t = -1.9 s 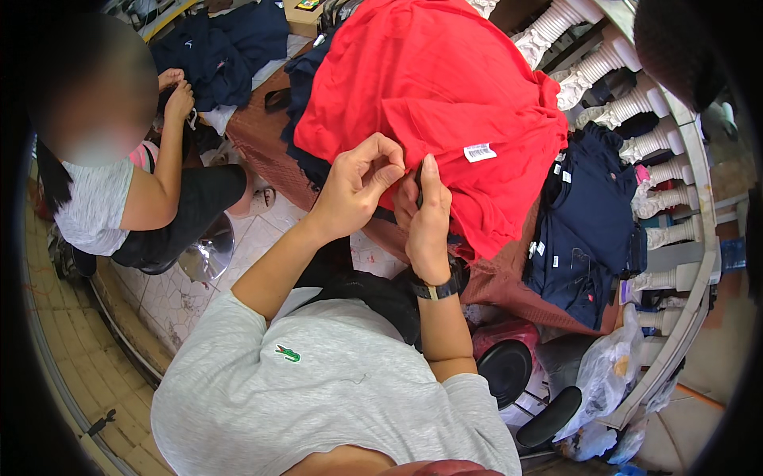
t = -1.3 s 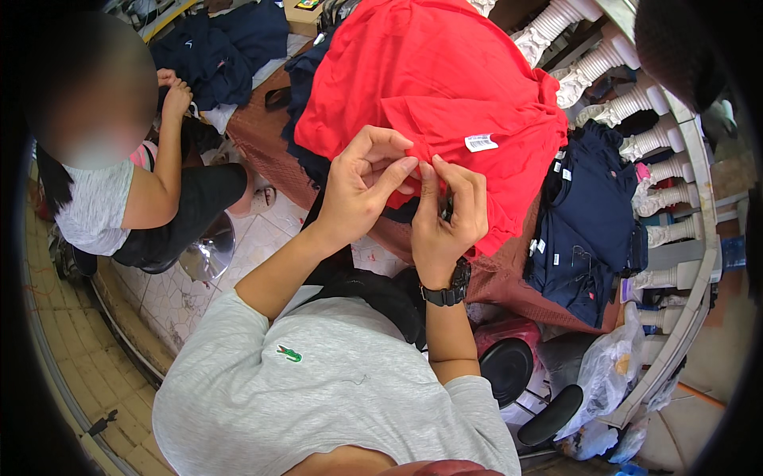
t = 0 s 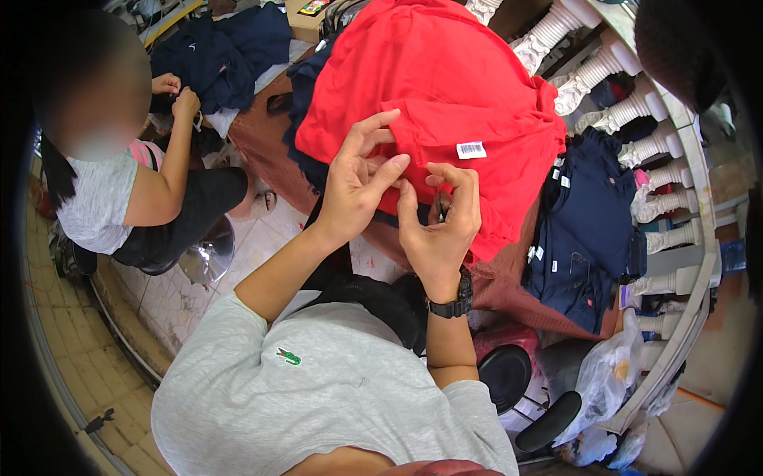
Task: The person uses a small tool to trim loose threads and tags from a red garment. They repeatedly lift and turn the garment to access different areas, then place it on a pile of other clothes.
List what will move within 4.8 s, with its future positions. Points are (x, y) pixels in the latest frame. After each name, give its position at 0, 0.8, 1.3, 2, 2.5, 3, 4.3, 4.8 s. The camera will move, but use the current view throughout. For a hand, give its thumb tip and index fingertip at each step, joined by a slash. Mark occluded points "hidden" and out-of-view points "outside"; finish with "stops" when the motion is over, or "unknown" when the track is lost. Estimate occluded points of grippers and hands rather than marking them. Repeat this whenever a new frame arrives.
red T-shirt: (429, 109) (438, 107) (448, 103) (451, 102) (451, 102) (450, 100) (452, 107) (456, 109)
small black thread snips: (441, 206) (543, 174) (551, 183) (548, 195) (552, 195) (552, 196) (516, 182) (541, 202)
left hand: (401, 156)/(397, 112) (472, 87)/(484, 74) (499, 150)/(491, 127) (502, 150)/(512, 146) (503, 143)/(512, 136) (503, 142)/(505, 138) (507, 163)/(507, 161) (468, 134)/(475, 115)
right hand: (409, 183)/(432, 169) (532, 150)/(522, 154) (541, 168)/(534, 168) (534, 166)/(537, 162) (542, 170)/(543, 152) (543, 174)/(544, 152) (528, 176)/(501, 195) (528, 183)/(533, 183)

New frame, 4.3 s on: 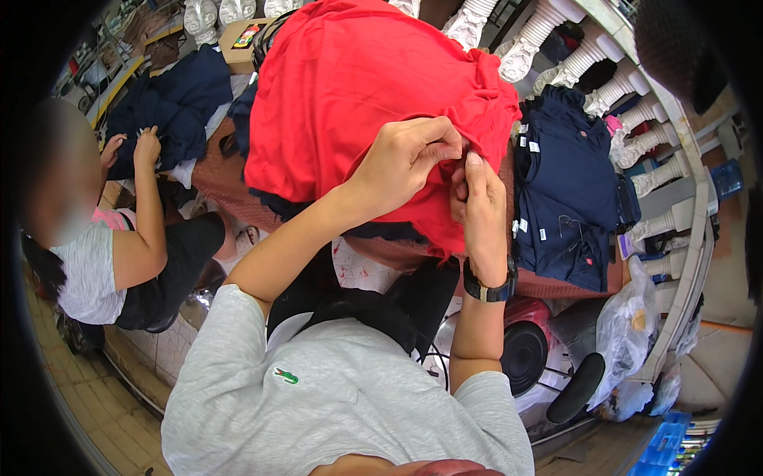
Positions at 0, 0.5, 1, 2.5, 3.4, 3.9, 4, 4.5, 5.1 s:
small black thread snips: (466, 164) (499, 178) (559, 125) hidden (487, 144) (430, 152) (437, 153) (367, 192) (369, 211)
left hand: (450, 148)/(449, 146) (400, 130)/(401, 109) (377, 31)/(374, 32) (351, 53)/(344, 12) (326, 216)/(330, 208) (379, 161)/(382, 149) (381, 164)/(379, 159) (322, 180)/(319, 174) (340, 184)/(337, 186)
right hand: (477, 155)/(454, 182) (480, 162)/(486, 161) (530, 97)/(524, 112) outside (460, 147)/(457, 129) (408, 155)/(412, 135) (411, 162)/(414, 139) (356, 190)/(352, 197) (379, 183)/(349, 204)

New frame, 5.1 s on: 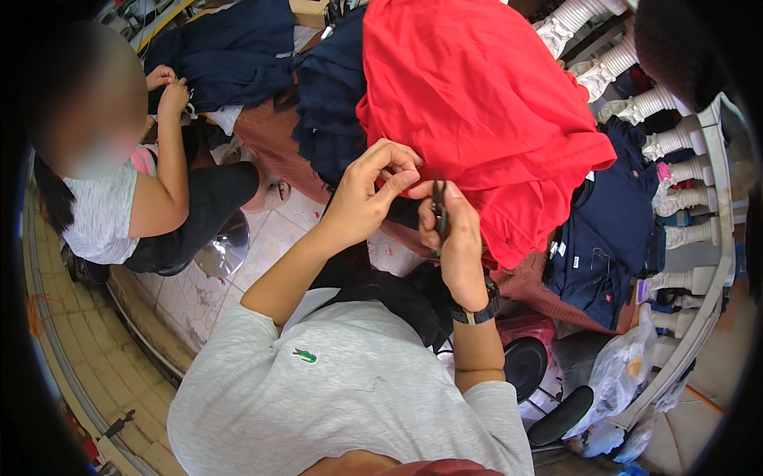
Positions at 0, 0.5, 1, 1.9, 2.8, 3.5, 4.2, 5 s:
small black thread snips: (440, 209) (428, 201) (437, 200) (414, 195) (416, 190) (434, 189) (547, 177) (517, 66)
left hand: (414, 173)/(409, 174) (412, 181)/(404, 182) (410, 148)/(409, 134) (397, 150)/(392, 150) (395, 167)/(386, 167) (388, 186)/(378, 164) (352, 153)/(344, 136) (394, 42)/(409, 19)
right hand: (457, 184)/(419, 196) (439, 172)/(415, 196) (457, 171)/(421, 191) (427, 167)/(393, 188) (426, 159)/(407, 185) (433, 202)/(430, 161) (529, 162)/(533, 141) (483, 51)/(481, 36)

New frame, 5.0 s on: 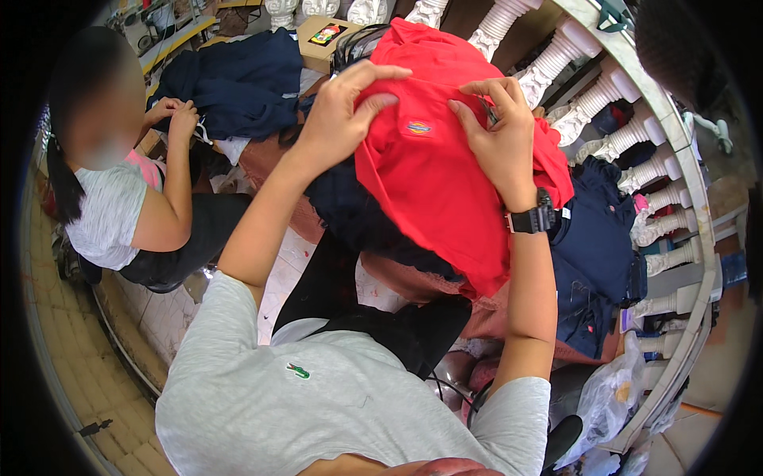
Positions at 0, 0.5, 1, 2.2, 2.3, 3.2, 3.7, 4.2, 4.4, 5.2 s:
small black thread snips: (492, 117) (447, 114) (435, 114) hidden hidden (464, 132) (477, 142) (477, 139) (477, 140) (427, 123)
left hand: (392, 96)/(405, 77) (389, 106)/(403, 91) (390, 102)/(387, 99) (402, 112)/(392, 112) (402, 111)/(392, 113) (409, 136)/(414, 108) (397, 90)/(396, 96) (395, 115)/(394, 113) (397, 120)/(392, 121) (391, 110)/(390, 121)
right hand: (464, 105)/(463, 92) (416, 119)/(428, 106) (418, 126)/(424, 103) (439, 98)/(440, 94) (439, 99)/(439, 95) (443, 144)/(463, 117) (448, 148)/(469, 114) (451, 149)/(470, 115) (452, 148)/(470, 115) (415, 124)/(421, 119)

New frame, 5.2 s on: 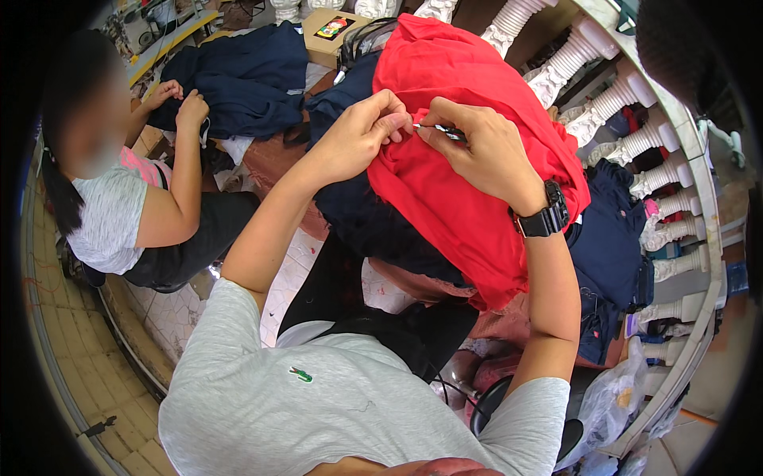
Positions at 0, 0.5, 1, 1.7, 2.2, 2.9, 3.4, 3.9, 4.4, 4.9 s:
red T-shirt: (471, 149) (466, 150) (463, 152) (435, 165) (442, 158) (455, 163) (453, 167) (456, 171) (461, 170) (453, 168)
small black thread snips: (441, 130) (512, 121) (595, 194) hidden hidden (583, 93) (574, 157) (548, 183) (551, 181) (554, 182)
left hand: (403, 114)/(402, 125) (370, 138)/(370, 131) (302, 199)/(298, 185) (273, 232)/(278, 233) (299, 239)/(308, 222) (439, 68)/(437, 67) (506, 60)/(502, 66) (491, 40)/(487, 51) (406, 171)/(411, 147) (439, 165)/(437, 160)
right hand: (429, 131)/(435, 125) (479, 111)/(486, 111) (571, 179)/(586, 165) (544, 191)/(555, 181) (436, 13)/(428, 4) (564, 88)/(555, 88) (555, 146)/(550, 146) (536, 165)/(545, 161) stops

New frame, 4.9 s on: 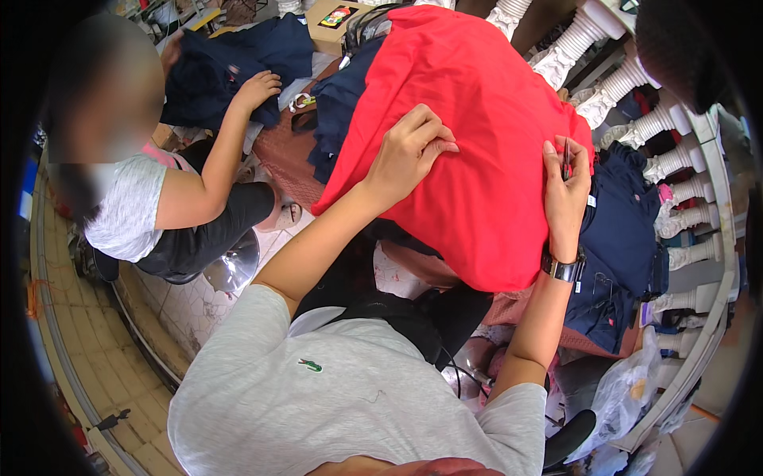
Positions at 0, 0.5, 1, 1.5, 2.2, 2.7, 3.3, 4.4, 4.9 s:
red T-shirt: (465, 145) (468, 146) (467, 149) (460, 149) (469, 144) (459, 136) (448, 128) (510, 66) (585, 102)
left hand: (450, 142)/(448, 138) (450, 124)/(447, 114) (442, 163)/(443, 163) (299, 267)/(289, 249) (381, 247)/(400, 230) (360, 238)/(372, 233) (314, 178)/(297, 175) outside outside
right hand: (548, 144)/(558, 140) (549, 145)/(557, 144) (549, 146)/(557, 144) (551, 146)/(559, 143) (401, 33)/(409, 26) outside outside unknown

